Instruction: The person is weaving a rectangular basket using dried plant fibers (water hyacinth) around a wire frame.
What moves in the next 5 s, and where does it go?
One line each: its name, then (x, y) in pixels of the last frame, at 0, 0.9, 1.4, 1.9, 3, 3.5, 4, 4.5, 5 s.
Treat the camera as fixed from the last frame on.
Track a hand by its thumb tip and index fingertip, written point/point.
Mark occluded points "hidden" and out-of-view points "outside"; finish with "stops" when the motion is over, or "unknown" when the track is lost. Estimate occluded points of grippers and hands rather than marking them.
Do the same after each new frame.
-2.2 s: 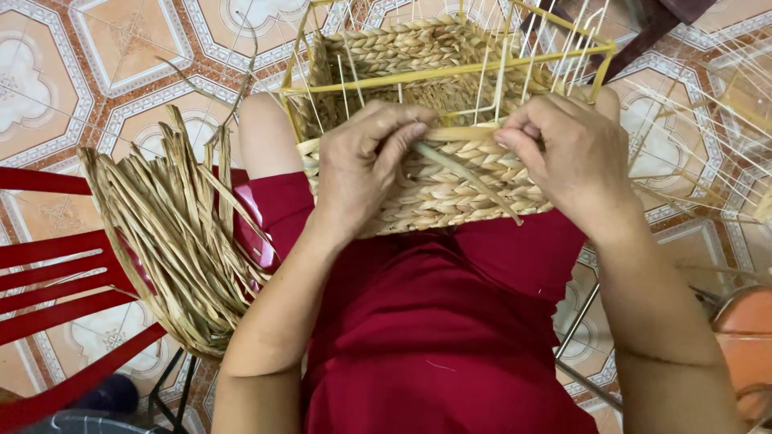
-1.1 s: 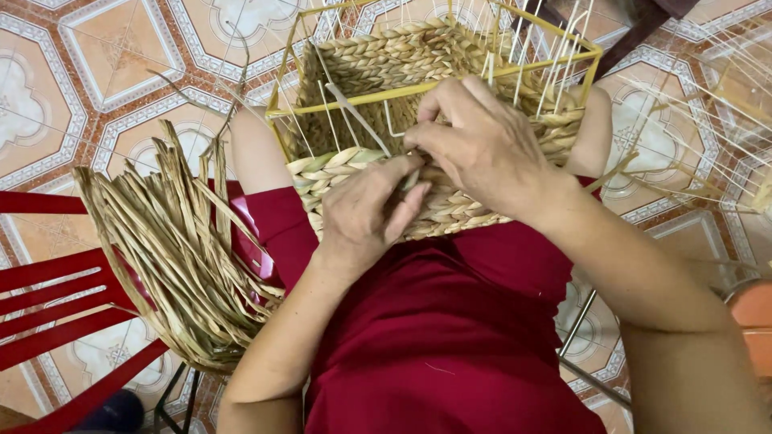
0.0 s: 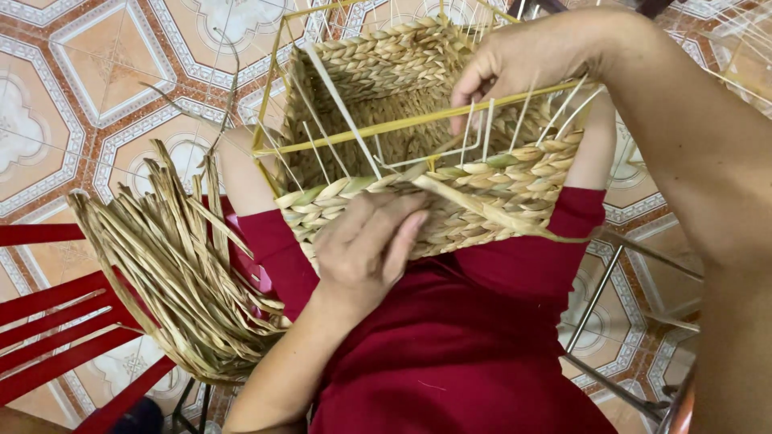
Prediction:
short greenish fiber strand: (440, 151) (466, 156) (431, 150) (459, 170) (473, 146) stops
tan fiber strand with thin tail: (495, 216) (505, 217) (491, 213) (448, 188) (466, 203) stops
long green-tan fiber strand: hidden hidden hidden hidden hidden hidden (147, 241) (219, 229) (504, 238)
left hand: (417, 208)/(409, 193) (450, 175)/(471, 150) (412, 171)/(412, 172) (475, 258)/(496, 259) (235, 244)/(214, 252) (167, 258)/(178, 251) (160, 247)/(155, 250) (242, 273)/(246, 268) (155, 268)/(143, 264)
right hand: (465, 127)/(459, 130) (468, 120)/(443, 133) unknown

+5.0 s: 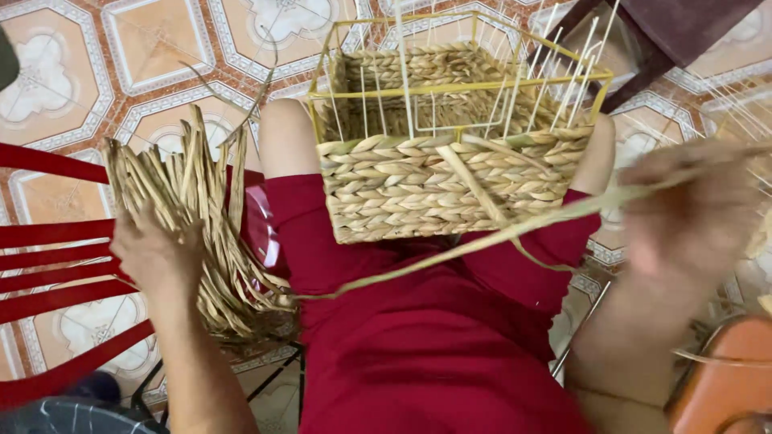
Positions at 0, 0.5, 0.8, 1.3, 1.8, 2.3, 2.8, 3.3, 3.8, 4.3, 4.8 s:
tan fiber strand with thin tail: (489, 205) (489, 205) (489, 191) (471, 176) (461, 164) (463, 166) (469, 175) (466, 168) (468, 170) (482, 237) (492, 218)
long green-tan fiber strand: (531, 224) (695, 306) (631, 234) (608, 206) (607, 211) (599, 225) (591, 229) (595, 231) (590, 227) (592, 252) (513, 170)
left hand: (196, 207)/(184, 203) (444, 184)/(451, 170) (466, 154)/(465, 140) (463, 155)/(459, 140) (462, 155)/(459, 138) (457, 155)/(455, 134) (465, 149)/(456, 144) (462, 151)/(457, 136) (460, 146)/(449, 143) (455, 150)/(452, 133) (461, 145)/(452, 145)
right hand: (708, 204)/(696, 171) (751, 254)/(761, 230) (508, 176)/(511, 165) (482, 145)/(495, 142) (479, 134)/(496, 139) (484, 148)/(487, 139) (490, 160)/(486, 142) (478, 165)/(481, 139) (484, 161)/(479, 137) (476, 178)/(473, 136) (529, 163)/(524, 144)

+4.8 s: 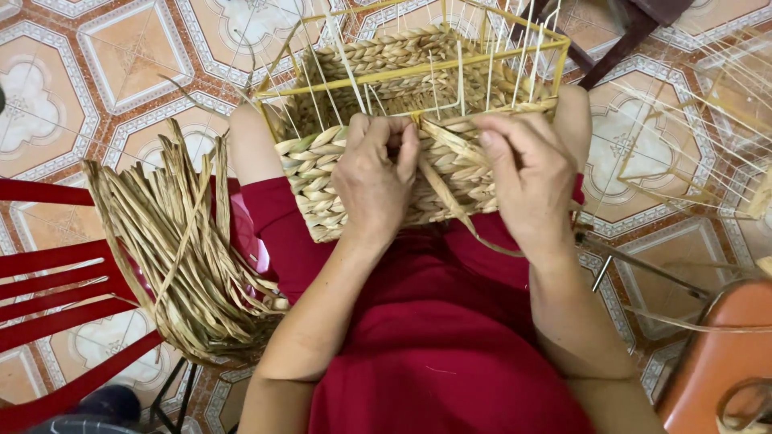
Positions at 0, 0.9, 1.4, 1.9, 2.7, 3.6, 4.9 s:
tan fiber strand with thin tail: (449, 199) (443, 188) (481, 163) (445, 156) (498, 128) (564, 105) (496, 165)
long green-tan fiber strand: (464, 147) (502, 162) (599, 114) (606, 112) (513, 189) hidden (514, 147)
left hand: (411, 129)/(401, 130) (420, 175)/(442, 123) (427, 131)/(429, 116) (421, 139)/(420, 125) (442, 124)/(449, 116) (457, 137)/(450, 126) (467, 125)/(468, 121)
right hand: (478, 139)/(469, 119) (459, 201)/(468, 186) (480, 199)/(475, 188) (446, 107)/(449, 83) (528, 134)/(545, 128) (485, 110)/(482, 72) (517, 190)/(525, 172)

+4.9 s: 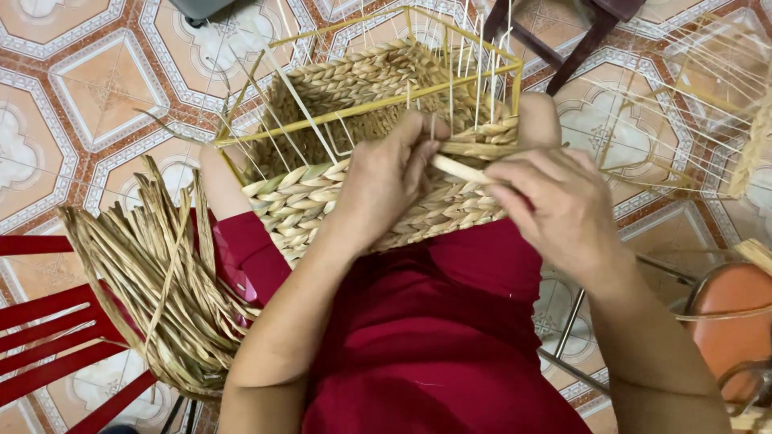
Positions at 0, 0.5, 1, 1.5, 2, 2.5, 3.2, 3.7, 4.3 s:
tan fiber strand with thin tail: (464, 170) (460, 155) (490, 127) (488, 133) (491, 137) (543, 104) (510, 124) (544, 113) hidden
long green-tan fiber strand: (482, 149) (508, 74) (503, 177) (492, 173) (485, 156) (478, 142) (527, 182) (494, 157) (618, 139)
left hand: (433, 132)/(434, 128) (441, 136)/(434, 130) (451, 127)/(451, 122) (423, 131)/(414, 123) (479, 146)/(480, 133) (455, 133)/(452, 133) (480, 120)/(483, 120) (471, 147)/(468, 83) (468, 121)/(469, 117)
right hand: (490, 191)/(496, 174) (461, 124)/(457, 89) (514, 133)/(528, 103) (522, 132)/(544, 131) (483, 146)/(491, 135) (475, 109)/(479, 102) (542, 118)/(539, 114) (519, 190)/(527, 176) (495, 126)/(493, 116)

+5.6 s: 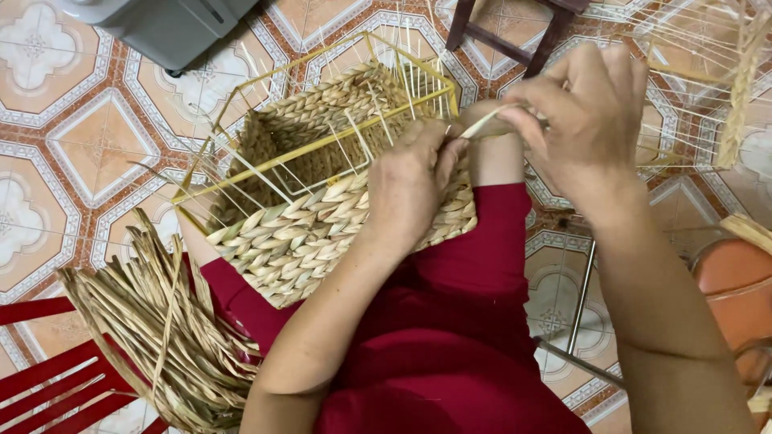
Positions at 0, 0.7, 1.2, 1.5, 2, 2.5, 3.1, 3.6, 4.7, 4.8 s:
long green-tan fiber strand: (482, 123) (470, 57) (476, 87) (495, 158) (513, 133) (508, 147) stops
long wide pale fiber strand: hidden hidden hidden hidden hidden (83, 333) (85, 312) outside hidden hidden
left hand: (464, 145)/(453, 135) (452, 131)/(441, 125) (447, 132)/(445, 132) (379, 170)/(386, 142) (88, 322)/(79, 311) (119, 339)/(115, 331) (121, 341)/(117, 344) outside (382, 202)/(384, 180) (429, 174)/(429, 154)
right hand: (496, 115)/(514, 100) (465, 105)/(465, 85) (499, 93)/(505, 80) (515, 115)/(494, 111) (563, 98)/(561, 99) (584, 126)/(572, 119) (553, 137)/(543, 133) (601, 131)/(591, 130) unknown

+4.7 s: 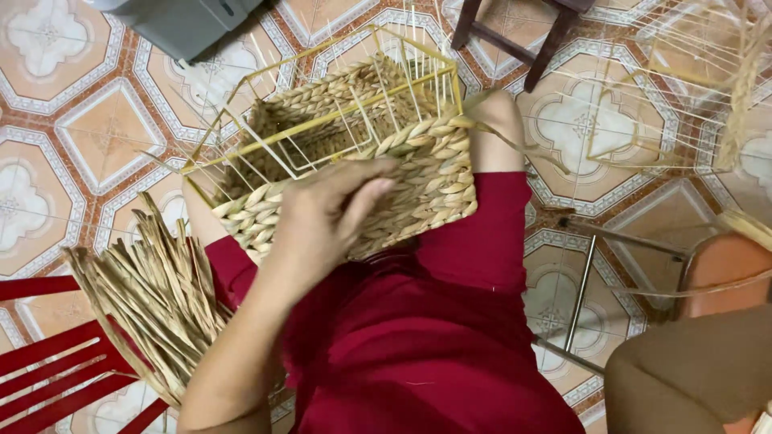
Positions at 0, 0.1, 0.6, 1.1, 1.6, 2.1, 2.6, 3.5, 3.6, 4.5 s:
woven basket with yellow wire frame: (338, 154) (338, 154) (342, 152) (341, 148) (344, 150) (343, 151) (345, 158) (396, 147) (403, 130) (392, 142)
long green-tan fiber strand: (513, 145) (513, 145) (474, 135) (470, 136) (473, 139) (463, 140) (413, 126) (254, 79) (268, 82) (322, 131)
long wide pale fiber strand: hidden hidden (489, 99) (606, 160) (579, 122) (547, 91) (555, 64) (411, 119) (431, 162) (384, 244)
left hand: (385, 183)/(388, 162) (430, 158)/(432, 140) (445, 105)/(434, 117) (439, 102)/(436, 118) (439, 102)/(438, 116) (444, 105)/(452, 123) (476, 114)/(455, 119) (171, 113)/(190, 154) (196, 126)/(208, 154) (255, 175)/(244, 165)

